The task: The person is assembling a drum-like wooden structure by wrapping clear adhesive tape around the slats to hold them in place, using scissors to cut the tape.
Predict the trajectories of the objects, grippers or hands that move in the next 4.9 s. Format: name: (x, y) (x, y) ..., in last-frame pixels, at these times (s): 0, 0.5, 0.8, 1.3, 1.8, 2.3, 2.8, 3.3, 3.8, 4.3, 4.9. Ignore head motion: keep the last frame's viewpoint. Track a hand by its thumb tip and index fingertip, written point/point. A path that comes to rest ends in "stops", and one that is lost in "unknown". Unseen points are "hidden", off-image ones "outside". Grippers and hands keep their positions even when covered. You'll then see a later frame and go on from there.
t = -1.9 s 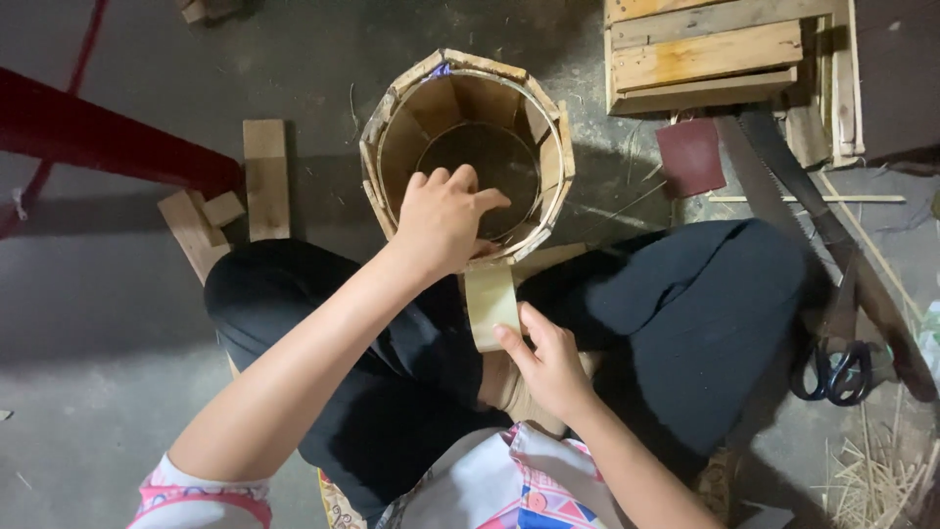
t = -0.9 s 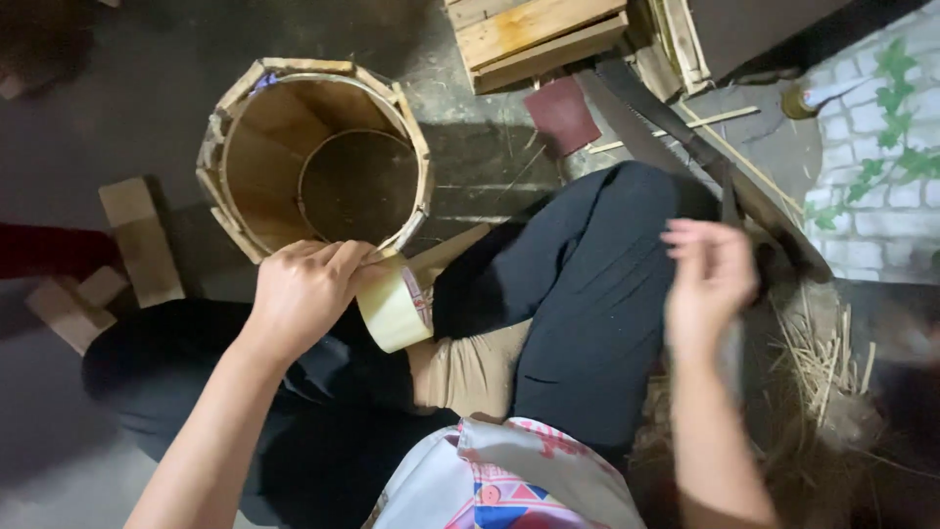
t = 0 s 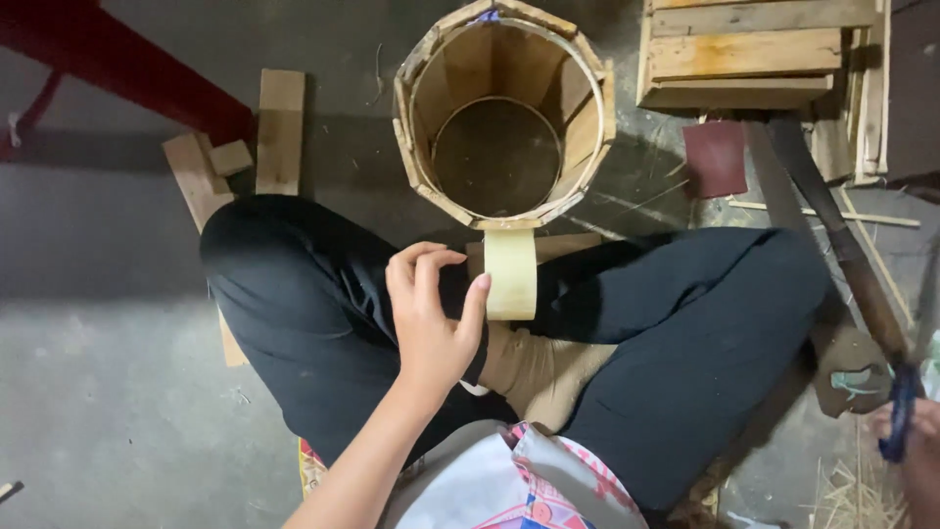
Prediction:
roll of clear tape: (508, 275) (496, 262) (492, 256) (488, 257) (498, 263) (495, 288) (499, 281) (499, 288) (497, 289) (498, 290) (509, 309)
large scissors with dark blue handles: (911, 367) (659, 322) (538, 285) (534, 273) (544, 261) (681, 292) (608, 243) (597, 246) (602, 249) (673, 285) (811, 361)
left hand: (486, 283)/(464, 262) (489, 285)/(485, 286) (486, 282)/(484, 285) (484, 278)/(475, 283) (508, 273)/(491, 300) (479, 273)/(480, 244) (485, 278)/(485, 246) (484, 260)/(486, 254) (483, 259)/(487, 255) (487, 283)/(489, 280) (507, 334)/(498, 329)
right hand: (897, 422)/(889, 407) (674, 359)/(674, 347) (546, 330)/(572, 332) (554, 309)/(568, 329) (559, 290)/(574, 307) (695, 333)/(720, 311) (631, 277)/(662, 261) (623, 293)/(669, 261) (626, 304)/(672, 265) (688, 335)/(733, 302) (801, 372)/(823, 373)

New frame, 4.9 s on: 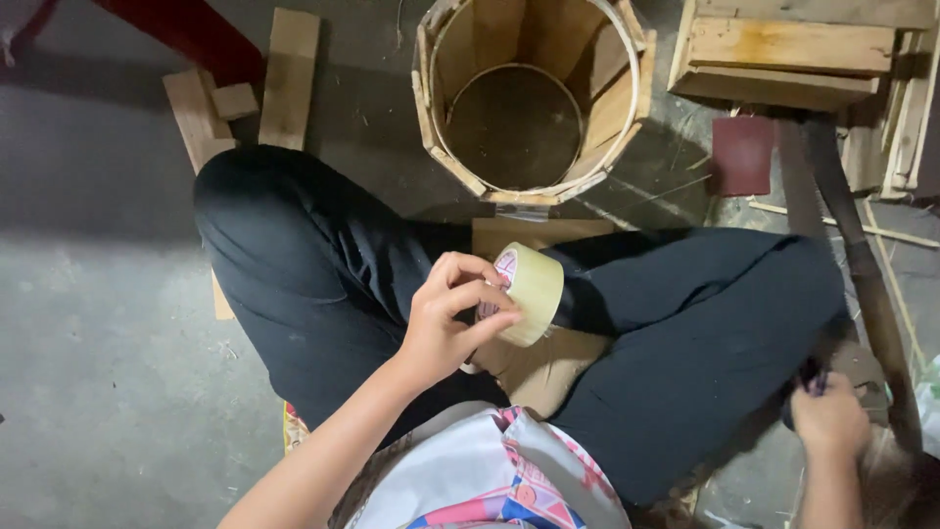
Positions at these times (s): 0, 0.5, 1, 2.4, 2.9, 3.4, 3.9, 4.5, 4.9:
wooden slat drum: (532, 91) (532, 91) (532, 75) (487, 36) stops
roll of clear tape: (523, 294) (546, 333) (542, 353) (536, 366) (521, 300) (543, 344) (568, 291) (543, 209) (532, 193)
left hand: (519, 320)/(510, 314) (535, 369)/(529, 362) (531, 381)/(524, 382) (527, 400)/(519, 402) (514, 291)/(505, 284) (546, 287)/(523, 281) (527, 146)/(503, 157) (505, 57)/outside (502, 63)/outside
right hand: (803, 386)/(825, 389) (675, 264)/(696, 225) (510, 186)/(525, 190) (542, 115)/(581, 68) (535, 340)/(553, 291) (549, 414)/(559, 369) (569, 337)/(591, 320) (546, 243)/(560, 239) (535, 226)/(549, 224)

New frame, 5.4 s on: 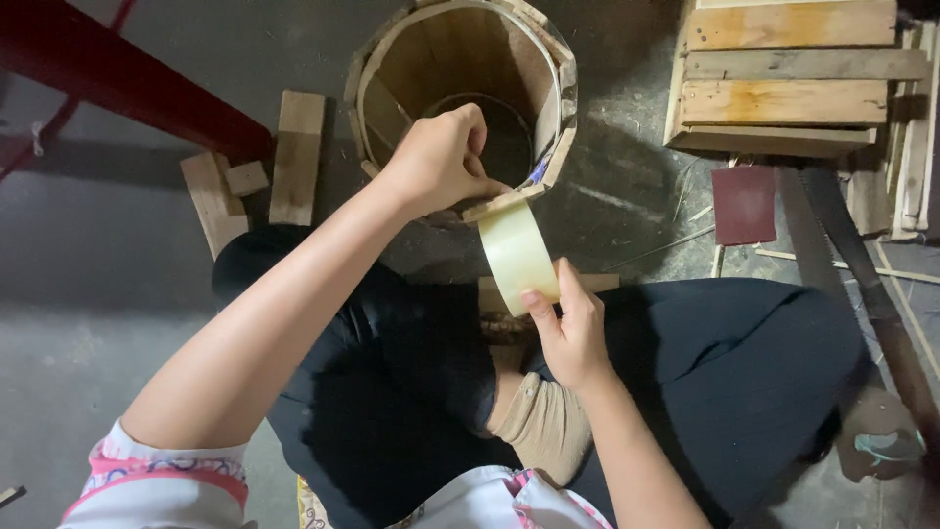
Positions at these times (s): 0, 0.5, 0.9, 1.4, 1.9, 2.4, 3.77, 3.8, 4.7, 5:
wooden slat drum: (461, 106) (462, 107) (483, 112) (484, 114) (466, 117) stops
roll of clear tape: (519, 257) (517, 258) (505, 275) (500, 287) (496, 281) (509, 301) (479, 282) (479, 282) (482, 288) (482, 290)
large scissors with dark blue handles: hidden hidden hidden hidden hidden hidden (701, 280) (696, 274) (612, 238) (597, 235)
left hand: (493, 196)/(474, 155) (505, 190)/(503, 201) (506, 221)/(488, 221) (506, 229)/(482, 224) (498, 228)/(476, 219) (491, 247)/(453, 189) (467, 289)/(484, 294) stops
right hand: (524, 290)/(533, 282) (515, 287)/(527, 283) (524, 319)/(537, 327) (496, 308)/(510, 332) (787, 349)/(805, 341) (827, 443)/(825, 435) (708, 322)/(733, 297) (704, 317)/(727, 292) (622, 271)/(656, 248) (606, 275)/(648, 245)

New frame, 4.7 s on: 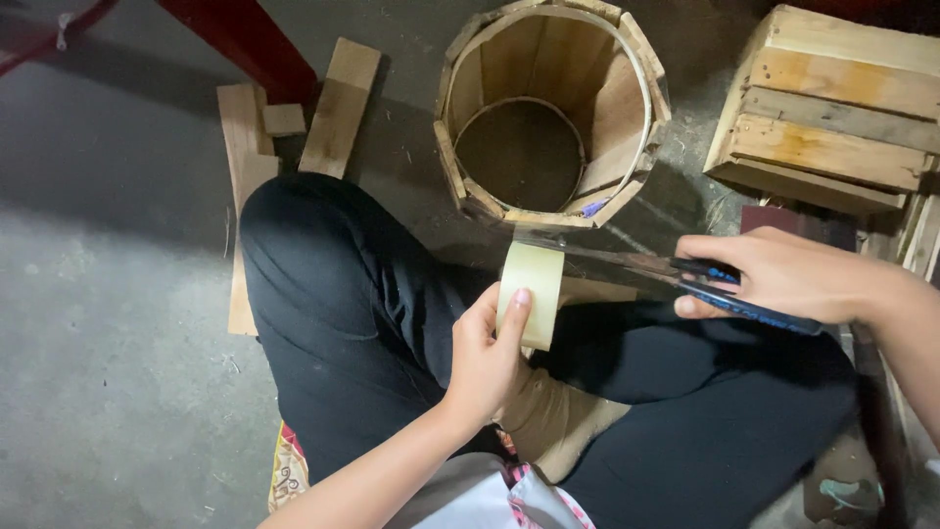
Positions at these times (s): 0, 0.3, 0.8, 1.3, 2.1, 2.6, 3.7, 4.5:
wooden slat drum: (551, 115) (551, 115) (551, 115) (551, 115) (551, 115) (551, 115) (556, 123) (549, 137)
roll of clear tape: (530, 295) (530, 296) (526, 300) (522, 301) (618, 373) (643, 398) (651, 341) (649, 342)
large scissors with dark blue handles: (673, 273) (659, 268) (637, 263) (623, 265) (851, 494) hidden outside outside
left hand: (522, 299)/(533, 293) (523, 298)/(535, 300) (521, 297)/(531, 295) (517, 299)/(532, 299) (611, 438)/(617, 403) (654, 468)/(651, 420) (547, 248)/(561, 219) (596, 255)/(582, 223)
right hand: (674, 308)/(708, 292) (657, 308)/(701, 287) (641, 309)/(674, 271) (626, 316)/(653, 259) (834, 482)/(836, 515) (708, 470)/(702, 419) (648, 363)/(641, 344) (641, 366)/(635, 350)

